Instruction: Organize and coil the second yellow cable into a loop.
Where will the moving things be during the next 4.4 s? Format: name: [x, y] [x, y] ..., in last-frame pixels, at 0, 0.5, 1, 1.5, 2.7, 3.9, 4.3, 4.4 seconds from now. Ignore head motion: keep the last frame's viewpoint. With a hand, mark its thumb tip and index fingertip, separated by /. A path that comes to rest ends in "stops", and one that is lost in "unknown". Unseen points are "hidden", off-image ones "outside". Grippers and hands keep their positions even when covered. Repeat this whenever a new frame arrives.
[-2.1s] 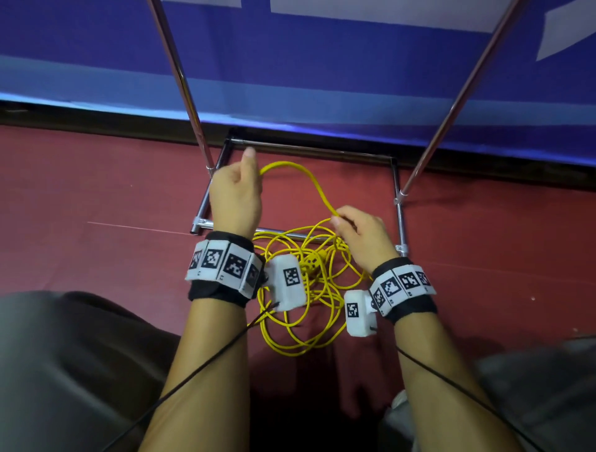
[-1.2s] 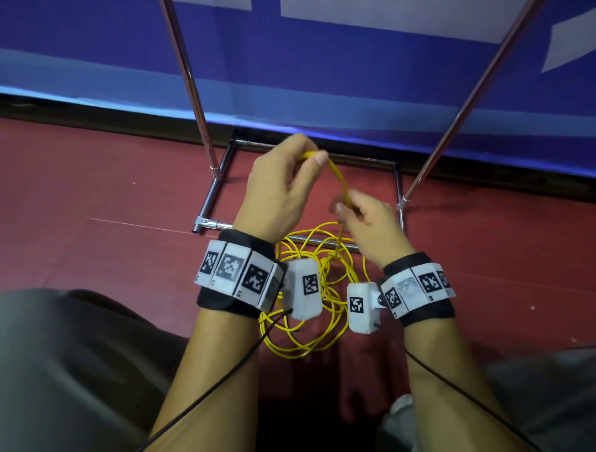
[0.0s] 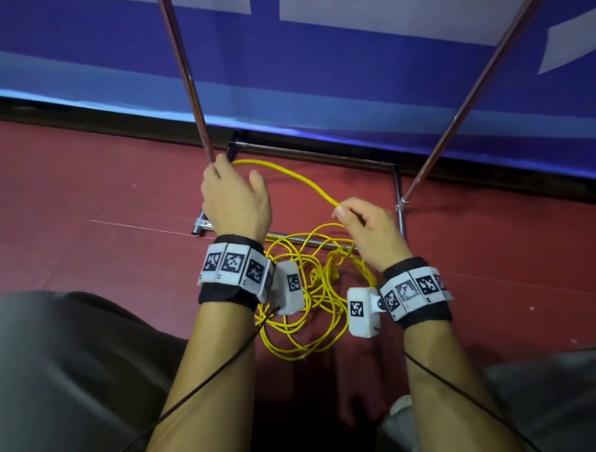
yellow extension cable: [315, 273] [325, 266] [321, 272] [324, 258] [315, 271] [330, 269] [318, 273] [313, 277]
left hand: [252, 171]/[236, 168] [319, 158]/[312, 199] [269, 161]/[281, 182] [299, 145]/[298, 194] [240, 164]/[256, 193] [332, 166]/[317, 210] [258, 162]/[268, 194] [257, 177]/[271, 201]
right hand: [339, 210]/[333, 219] [341, 185]/[336, 202] [337, 202]/[334, 211] [344, 197]/[329, 214] [333, 212]/[340, 236] [346, 174]/[357, 207] [333, 217]/[345, 243] [339, 206]/[358, 231]

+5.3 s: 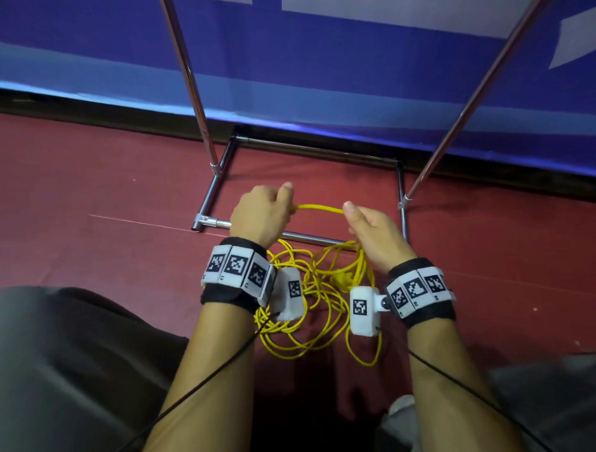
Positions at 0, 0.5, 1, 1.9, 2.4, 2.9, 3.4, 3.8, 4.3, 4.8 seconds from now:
yellow extension cable: [315, 280] [324, 278] [328, 286] [321, 267] [335, 270] [329, 283] [321, 279] [333, 273] [330, 273] [324, 279]
left hand: [297, 180]/[299, 216] [283, 162]/[282, 200] [331, 186]/[317, 202] [330, 197]/[315, 217] [333, 160]/[332, 187] [338, 181]/[309, 206] [330, 196]/[311, 218] [307, 171]/[309, 198] [332, 167]/[324, 198] [307, 186]/[305, 208]
right hand: [344, 202]/[355, 233] [328, 226]/[339, 249] [332, 212]/[349, 230] [354, 225]/[343, 214] [333, 226]/[330, 222] [341, 206]/[346, 214] [348, 216]/[344, 210] [354, 211]/[350, 215] [348, 219]/[355, 194] [352, 209]/[353, 210]

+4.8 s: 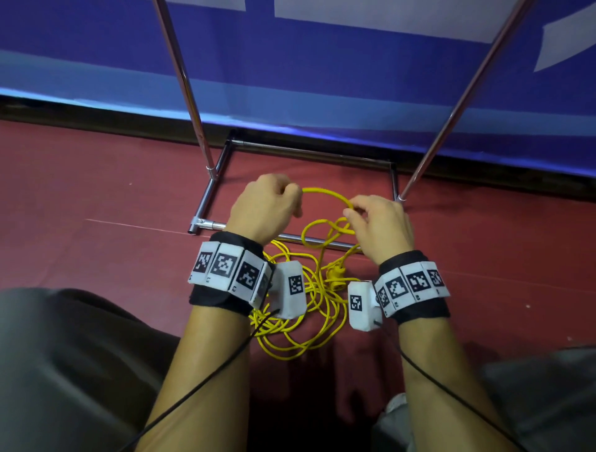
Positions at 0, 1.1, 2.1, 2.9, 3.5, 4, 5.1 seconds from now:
yellow extension cable: [319, 278] [314, 279] [318, 275] [322, 271] [311, 282] [322, 282] [313, 260]
left hand: [300, 187]/[299, 208] [285, 191]/[279, 209] [295, 162]/[291, 185] [339, 188]/[336, 228] [281, 171]/[282, 191] [288, 153]/[279, 195] [324, 167]/[324, 205]
right hand: [344, 208]/[346, 210] [354, 218]/[354, 229] [332, 243]/[348, 226] [346, 202]/[334, 196] [344, 200]/[344, 209] [343, 224]/[333, 227] [349, 185]/[345, 193]

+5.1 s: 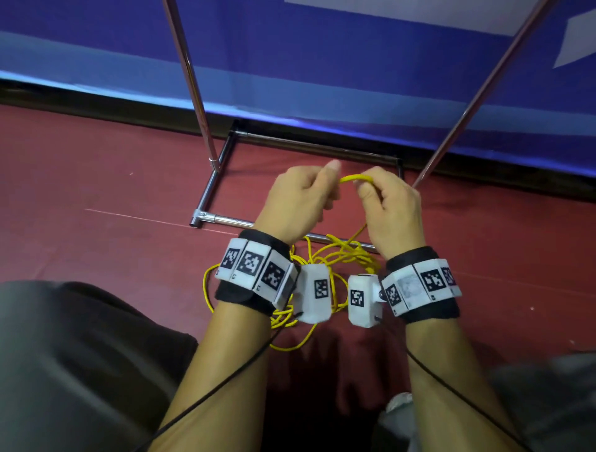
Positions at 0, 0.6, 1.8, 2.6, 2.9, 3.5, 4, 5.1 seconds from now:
yellow extension cable: [321, 261] [320, 277] [328, 272] [334, 275] [322, 279] [320, 266] [322, 262] [299, 275]
left hand: [336, 164]/[335, 204] [302, 172]/[312, 200] [319, 151]/[306, 181] [284, 136]/[283, 182] [278, 164]/[291, 199] [310, 145]/[301, 188] [316, 151]/[321, 196] [274, 136]/[269, 171]
right hand: [362, 183]/[356, 191] [374, 192]/[363, 193] [348, 225]/[348, 239] [354, 210]/[351, 213] [360, 196]/[361, 210] [334, 207]/[335, 215] [345, 193]/[342, 198] [336, 230]/[333, 241]

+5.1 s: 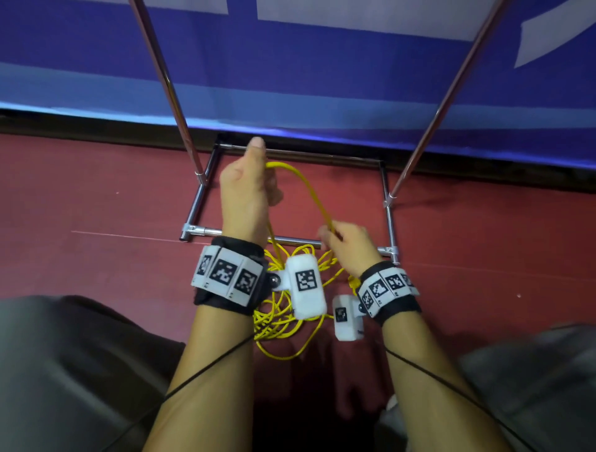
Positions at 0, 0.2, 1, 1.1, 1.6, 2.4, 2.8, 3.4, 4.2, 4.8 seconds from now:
yellow extension cable: [289, 280] [300, 280] [309, 282] [311, 282] [318, 283] [313, 279] [313, 283] [319, 276] [316, 270] [317, 277]
left hand: [254, 148]/[250, 180] [235, 183]/[246, 210] [255, 165]/[262, 201] [257, 167]/[268, 200] [255, 157]/[269, 196] [257, 141]/[259, 181] [274, 163]/[289, 194] [289, 158]/[284, 203] [316, 197]/[301, 188] [292, 187]/[305, 186]
right hand: [322, 233]/[321, 245] [332, 226]/[328, 238] [343, 216]/[340, 225] [350, 194]/[344, 197] [345, 219]/[345, 233] [331, 220]/[333, 232] [338, 189]/[341, 199] [311, 220]/[319, 214] [314, 228]/[314, 164] [337, 187]/[341, 167]

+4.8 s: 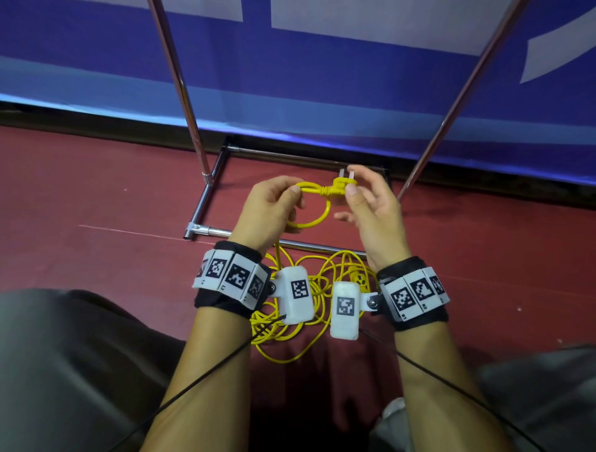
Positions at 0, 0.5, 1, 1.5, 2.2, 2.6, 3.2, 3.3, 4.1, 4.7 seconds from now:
yellow extension cable: [319, 278] [321, 269] [315, 260] [323, 271] [322, 278] [321, 273] [321, 280] [312, 283] [313, 281] [311, 286]
left hand: [298, 189]/[311, 189] [303, 183]/[314, 179] [295, 197]/[293, 168] [309, 195]/[329, 170] [287, 191]/[294, 193] [317, 200]/[328, 181] [261, 161]/[271, 176] [237, 158]/[255, 163] [306, 185]/[308, 214] [292, 181]/[295, 215]
right hand: [342, 191]/[347, 171] [321, 205]/[316, 195] [354, 199]/[353, 187] [333, 202]/[331, 189] [324, 234]/[326, 227] [328, 220]/[333, 182] [342, 227]/[347, 238] [345, 229]/[347, 232] [355, 196]/[356, 203] [357, 196]/[358, 211]

